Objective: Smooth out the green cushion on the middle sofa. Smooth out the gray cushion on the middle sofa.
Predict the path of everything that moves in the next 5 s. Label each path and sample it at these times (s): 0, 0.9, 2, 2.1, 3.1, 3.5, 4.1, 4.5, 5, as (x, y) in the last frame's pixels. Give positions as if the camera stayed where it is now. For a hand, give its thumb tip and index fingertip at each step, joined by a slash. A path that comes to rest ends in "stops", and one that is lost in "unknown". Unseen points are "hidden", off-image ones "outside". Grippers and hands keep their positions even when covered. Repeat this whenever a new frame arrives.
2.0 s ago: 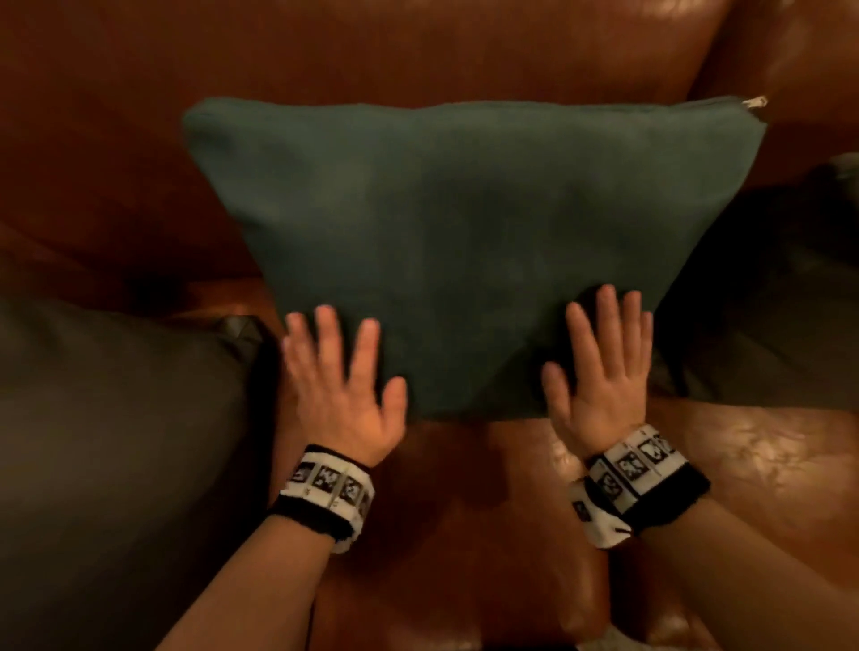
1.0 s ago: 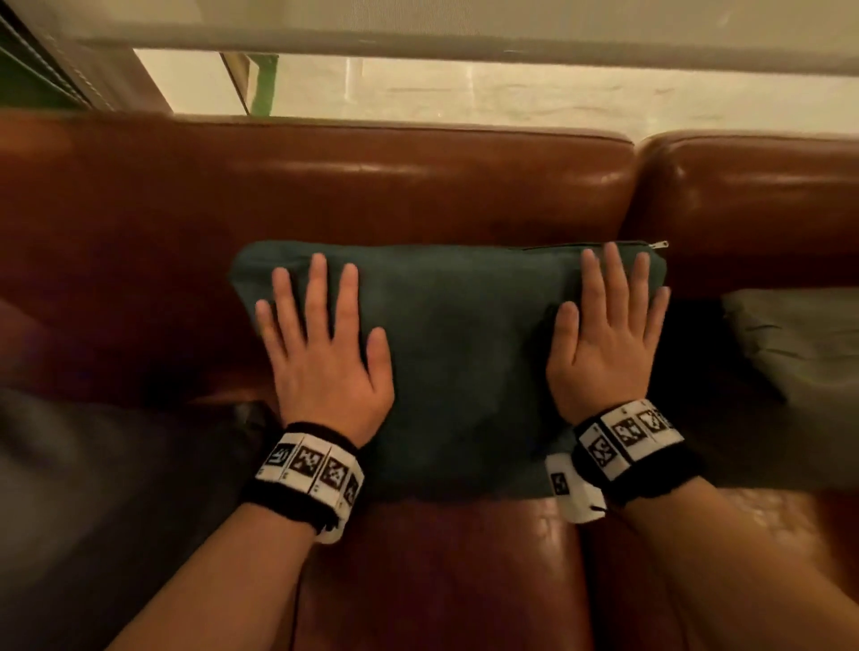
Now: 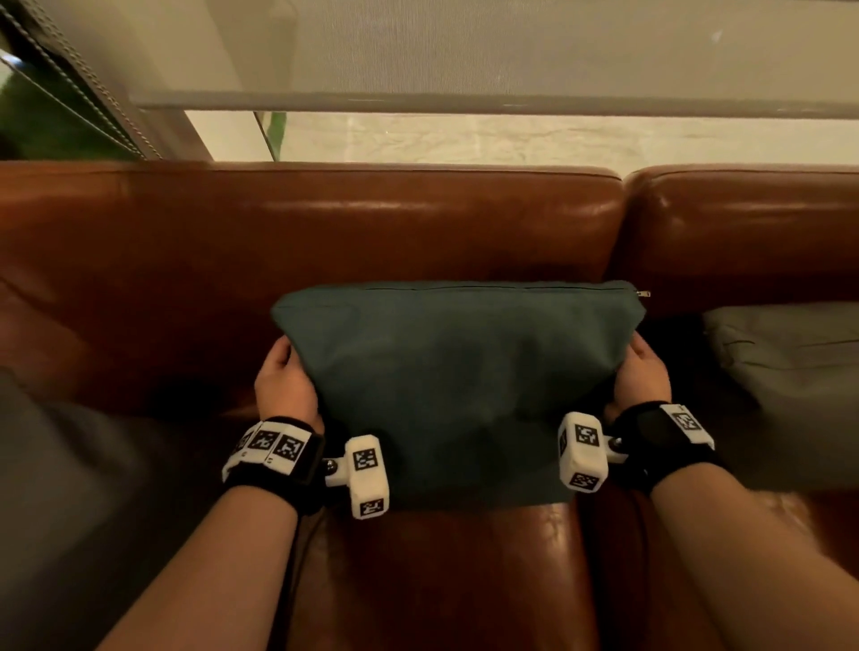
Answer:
green cushion: (459, 387) (455, 384) (458, 382) (451, 384) (453, 382) (421, 382) stops
gray cushion: (792, 392) (792, 392) (792, 392) (792, 392) (792, 392) (792, 392) (737, 369) (736, 393) (735, 394)
left hand: (308, 339)/(313, 322) (258, 295)/(266, 302) (371, 341)/(369, 294) (337, 329)/(327, 288) (423, 398)/(414, 337) (587, 467)/(564, 396) (782, 344)/(709, 319) (728, 320)/(665, 330) unknown
right hand: (610, 333)/(611, 319) (663, 287)/(652, 292) (557, 317)/(557, 280) (572, 304)/(578, 268) (510, 392)/(507, 336) (857, 459)/(837, 418) outside outside unknown

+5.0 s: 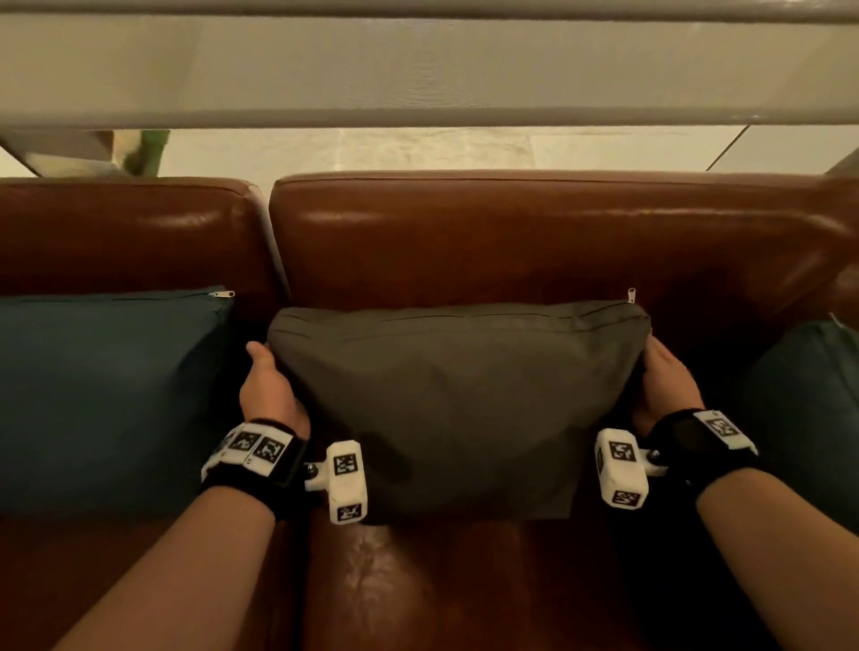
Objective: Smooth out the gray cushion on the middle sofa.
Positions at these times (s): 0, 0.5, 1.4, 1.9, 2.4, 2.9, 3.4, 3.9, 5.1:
gray cushion: (461, 402) (458, 404) (461, 404) (464, 409) (456, 402) (454, 391) (449, 385) (453, 371) (461, 355)

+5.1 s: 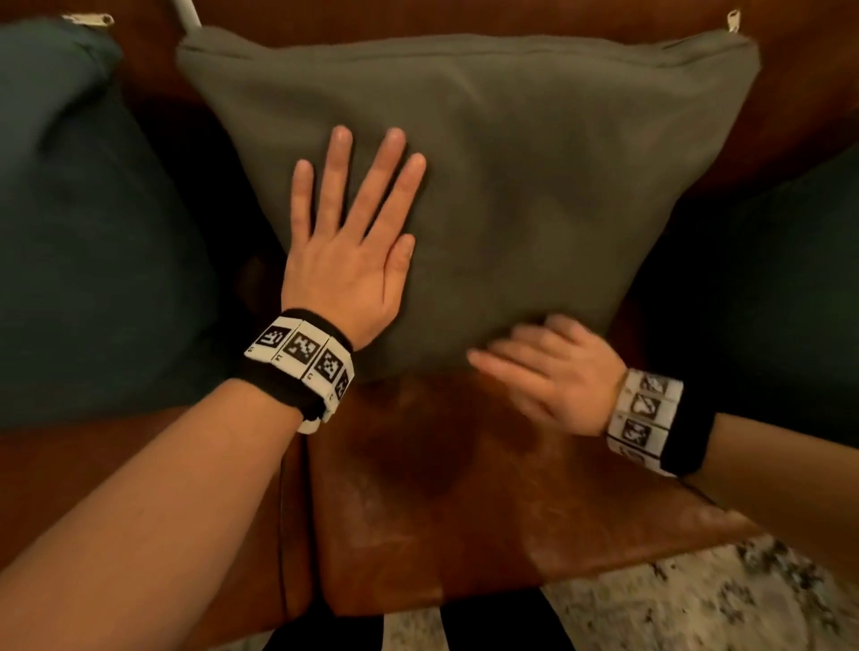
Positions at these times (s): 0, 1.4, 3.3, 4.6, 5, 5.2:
gray cushion: (470, 195) (465, 210) (466, 218) (488, 204) (478, 200) (468, 208)
left hand: (405, 233)/(411, 154) (388, 348)/(372, 295) (252, 182)/(248, 169) (407, 136)/(409, 65) (461, 252)/(470, 161) (367, 257)/(370, 183)
right hand: (505, 372)/(472, 339) (553, 367)/(556, 329) (679, 148)/(666, 134) (577, 125)/(577, 61) (490, 247)/(496, 166) (580, 252)/(612, 187)

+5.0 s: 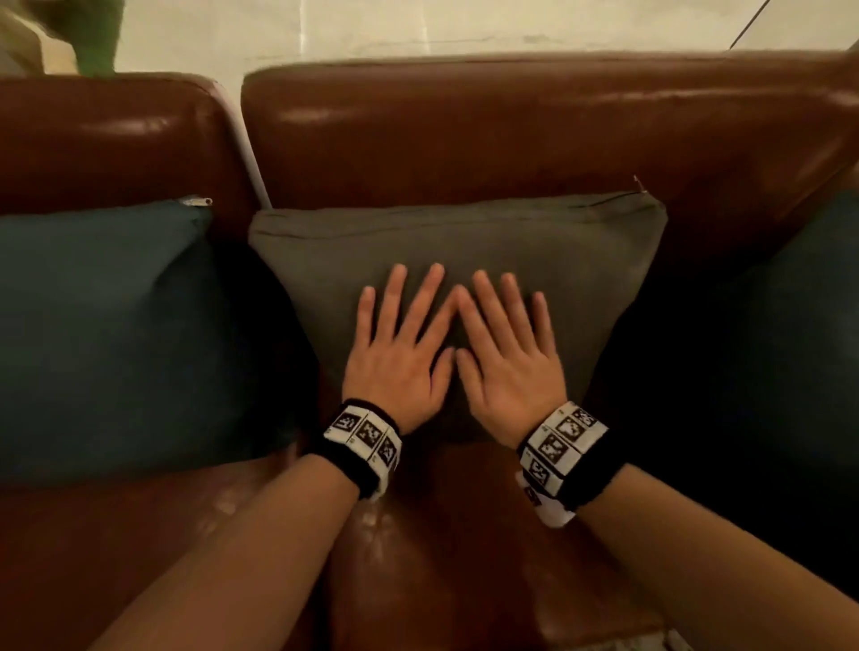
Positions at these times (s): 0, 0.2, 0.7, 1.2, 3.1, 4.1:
gray cushion: (456, 311) (455, 304) (467, 297) (462, 301) (458, 320) (449, 324)
left hand: (446, 347)/(450, 285) (375, 346)/(378, 296) (386, 454)/(399, 423) (323, 340)/(304, 321) (260, 238)/(264, 245) (238, 185)/(240, 216)
right hand: (465, 345)/(468, 289) (544, 344)/(564, 295) (505, 430)/(535, 395) (544, 350)/(602, 334) (644, 225)/(643, 224) (654, 164)/(630, 217)

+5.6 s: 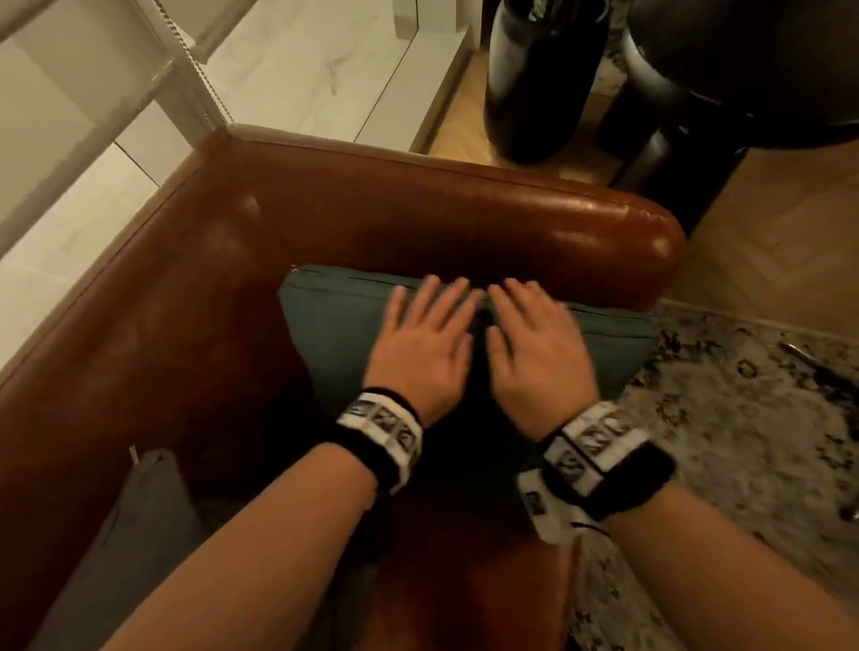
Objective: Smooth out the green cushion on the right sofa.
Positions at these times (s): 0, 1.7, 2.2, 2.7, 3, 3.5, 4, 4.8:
green cushion: (467, 376) (461, 388) (464, 384) (455, 389) (457, 385) (451, 377) (448, 379) (452, 386)
left hand: (459, 335)/(464, 292) (274, 288)/(282, 301) (265, 275)/(274, 285) (368, 300)/(368, 269) (423, 376)/(430, 327) (414, 367)/(421, 318) (414, 357)/(420, 309) (351, 417)/(318, 393)
right hand: (498, 325)/(503, 285) (669, 341)/(640, 339) (667, 332)/(662, 331) (560, 327)/(567, 293) (455, 380)/(453, 330) (453, 424)/(444, 375) (470, 441)/(454, 401) (453, 322)/(448, 283)

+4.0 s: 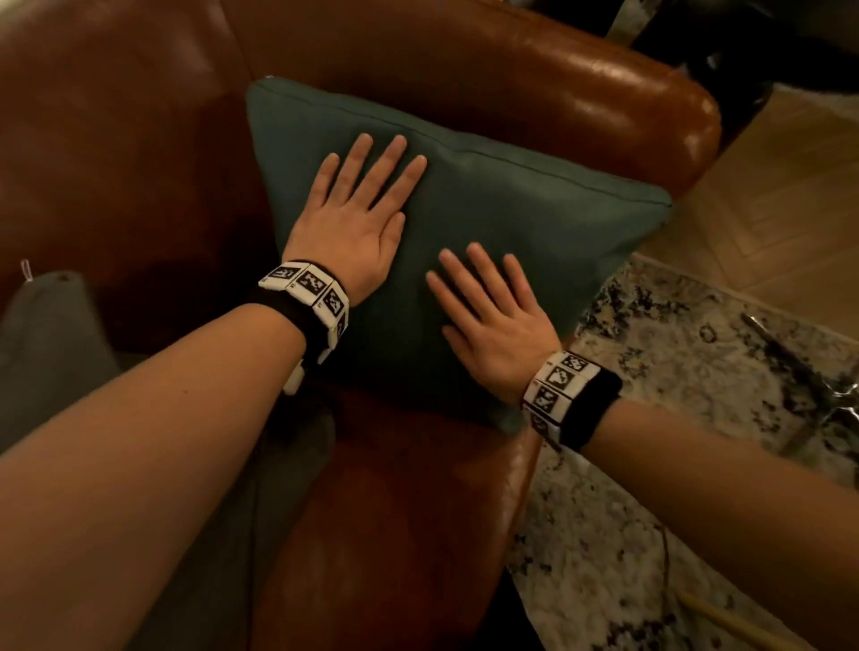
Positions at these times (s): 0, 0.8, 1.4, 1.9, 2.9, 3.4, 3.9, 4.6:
green cushion: (436, 248) (439, 259) (417, 269) (439, 257) (443, 265) (432, 269) (430, 256) (450, 254)
left hand: (400, 216)/(416, 156) (316, 283)/(278, 252) (298, 333)/(301, 327) (292, 257)/(265, 236) (321, 115)/(321, 80) unknown
right hand: (451, 323)/(439, 274) (453, 177)/(452, 134) (329, 180)/(296, 135) (327, 186)/(296, 138) (592, 223)/(607, 187) (575, 319)/(571, 309) (649, 227)/(638, 226) (699, 195)/(654, 239)

